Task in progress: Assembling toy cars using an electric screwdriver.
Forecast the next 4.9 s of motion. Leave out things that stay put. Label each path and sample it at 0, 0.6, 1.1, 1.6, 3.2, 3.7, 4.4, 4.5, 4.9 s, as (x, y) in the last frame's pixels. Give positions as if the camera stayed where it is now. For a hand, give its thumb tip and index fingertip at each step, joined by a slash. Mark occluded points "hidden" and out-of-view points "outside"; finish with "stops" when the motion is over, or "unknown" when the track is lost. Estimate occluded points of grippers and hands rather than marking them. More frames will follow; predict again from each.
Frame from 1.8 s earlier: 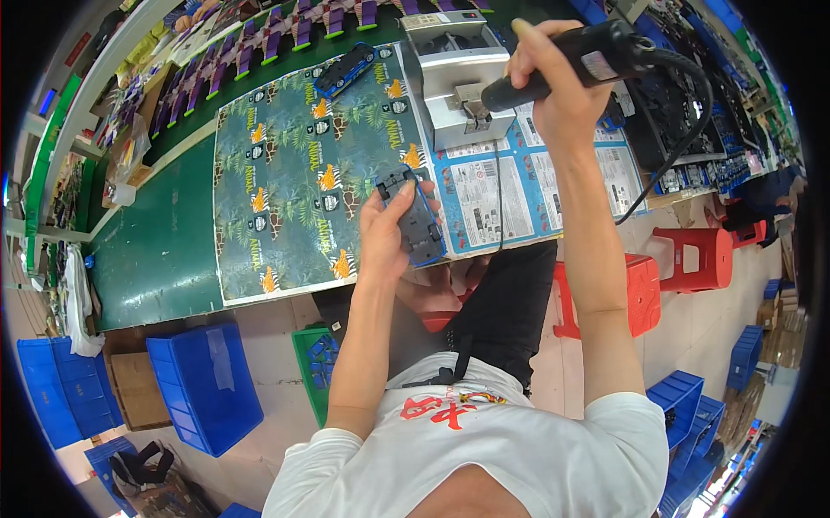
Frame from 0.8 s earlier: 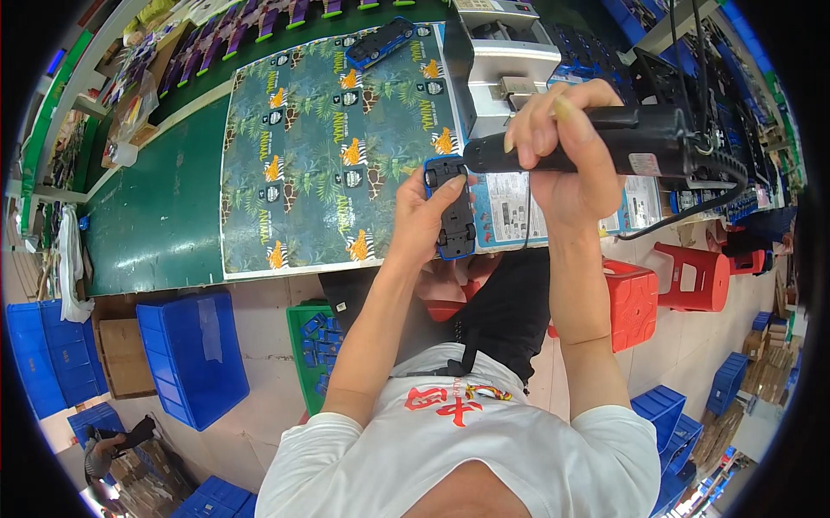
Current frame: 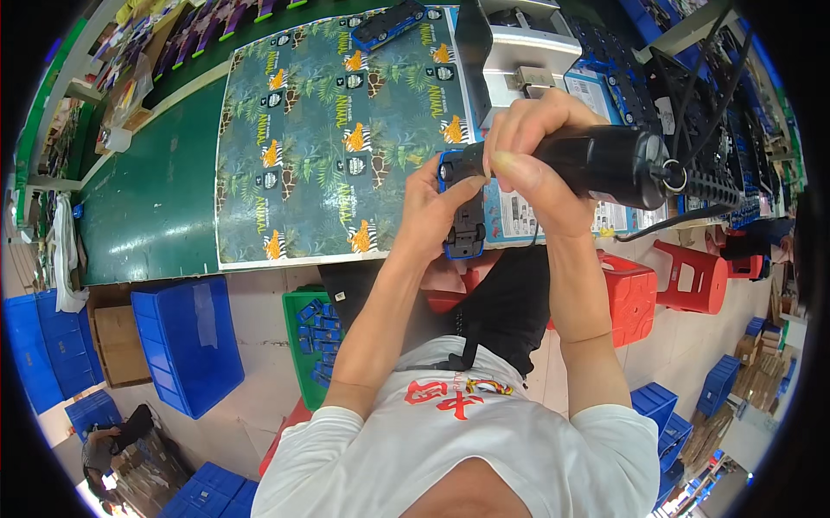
black electric screwdriver: (571, 163) (590, 179) (654, 82) (627, 113) (571, 206) (565, 226) (639, 191) stops
blue toy car with black chassis: (462, 207) (477, 221) (479, 198) (471, 193) (450, 202) (446, 201) (351, 168) (287, 177) (108, 218)
left hand: (480, 182)/(477, 166) (484, 180)/(482, 167) (455, 185)/(448, 150) (458, 189)/(448, 143) (452, 181)/(444, 146) (447, 182)/(441, 149) (440, 185)/(420, 110) (379, 195)/(367, 128) (277, 224)/(230, 184)
right hand: (495, 162)/(522, 151) (528, 177)/(544, 156) (628, 48)/(620, 44) (607, 80)/(599, 89) (501, 232)/(522, 213) (491, 266)/(510, 234) (629, 173)/(636, 171) (632, 168)/(635, 170) (632, 165)/(634, 165)

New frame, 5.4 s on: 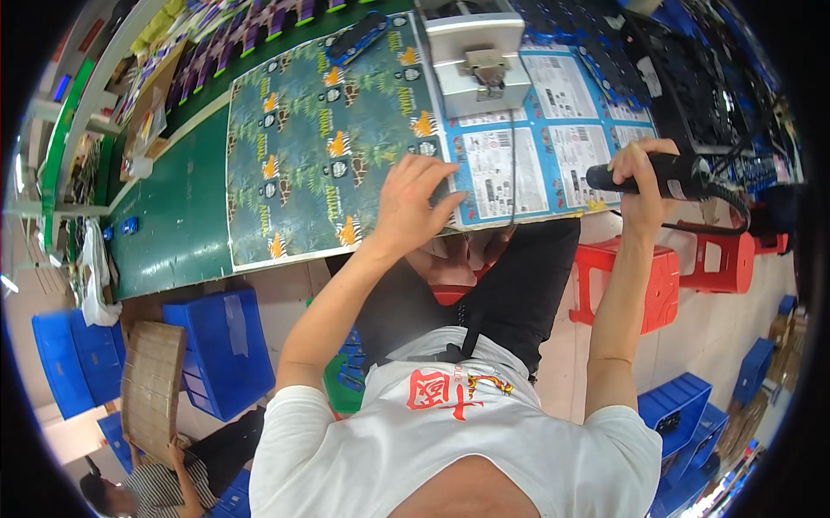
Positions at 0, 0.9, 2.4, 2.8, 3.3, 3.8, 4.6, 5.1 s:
black electric screwdriver: (651, 176) (658, 164) (657, 160) (658, 157) (656, 160) (712, 203) (742, 224) (725, 218)
left hand: (457, 196)/(454, 171) (489, 181)/(473, 155) (465, 10)/(447, 9) (483, 165)/(470, 152) (486, 178)/(482, 175) (603, 62)/(571, 39) (617, 161)/(612, 145) (577, 67)/(576, 63)
right hand: (633, 152)/(637, 149) (615, 143)/(623, 141) (608, 141)/(614, 143) (611, 136)/(615, 140) (607, 139)/(613, 144) (661, 184)/(670, 184) (709, 213)/(710, 207) (696, 208)/(696, 202)

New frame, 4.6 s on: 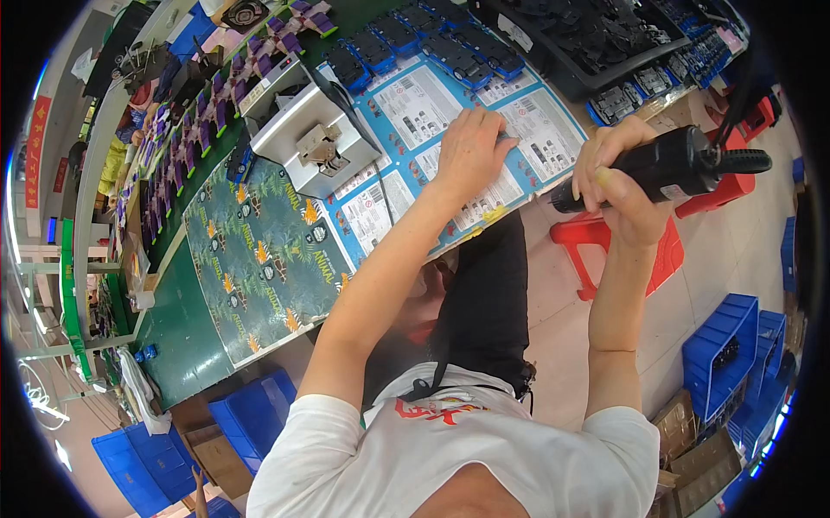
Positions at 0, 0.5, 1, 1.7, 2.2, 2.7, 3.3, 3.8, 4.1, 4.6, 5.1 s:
black electric screwdriver: (642, 172) (609, 179) (596, 164) (581, 144) (405, 173) (425, 150) (413, 130) (413, 130) (413, 130) (413, 130) (428, 120)
blue toy car with black chassis: (458, 61) (458, 61) (458, 61) (423, 134) (346, 253) (345, 252) (352, 257) (352, 264) (355, 268) (367, 276) (354, 269)
left hand: (515, 144)/(501, 131) (393, 90)/(388, 87) (414, 58)/(398, 57) (406, 113)/(411, 111) (330, 232)/(343, 225) (330, 233)/(340, 223) (333, 242)/(342, 233) (331, 250)/(341, 236) (335, 253)/(347, 241) (346, 257)/(358, 246) (338, 249)/(344, 235)
right hand: (594, 176)/(603, 162) (575, 178)/(581, 166) (548, 171)/(559, 160) (552, 136)/(554, 133) (385, 151)/(399, 145) (419, 201)/(460, 151) (375, 289)/(379, 269) (377, 294)/(376, 287) (378, 297)/(379, 294) (383, 306)/(387, 301) (415, 87)/(462, 35)

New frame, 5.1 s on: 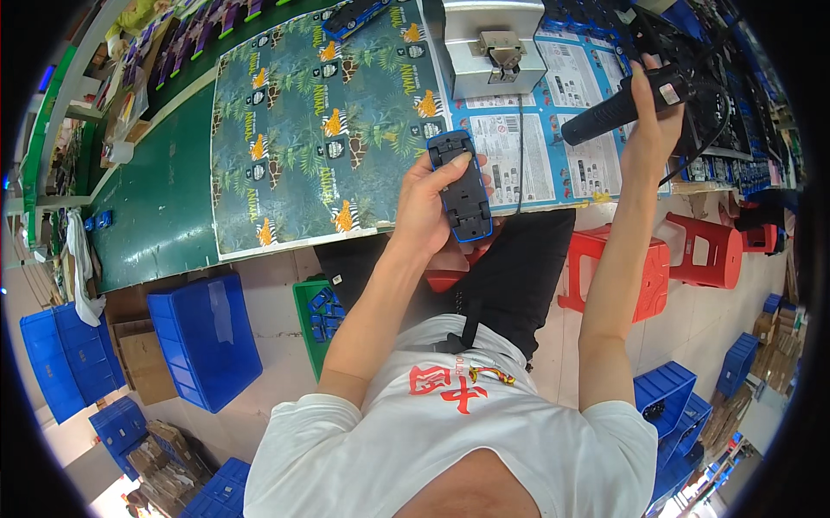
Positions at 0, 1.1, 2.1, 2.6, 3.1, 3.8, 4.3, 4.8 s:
black electric screwdriver: (628, 104) (581, 18) (592, 18) (577, 11) (607, 20) (601, 84) (557, 109) (562, 118)
blue toy car with black chassis: (460, 186) (453, 168) (463, 172) (461, 172) (462, 170) (463, 172) (462, 178) (464, 181)
left hand: (461, 158)/(465, 147) (464, 147)/(461, 132) (476, 151)/(475, 135) (473, 152)/(472, 136) (475, 150)/(474, 134) (479, 150)/(478, 137) (479, 157)/(480, 140) (481, 158)/(482, 142)
right hand: (634, 76)/(661, 65) outside outside/(582, 7) outside outside (603, 53)/(573, 57) (494, 103)/(513, 103) (502, 133)/(519, 118)

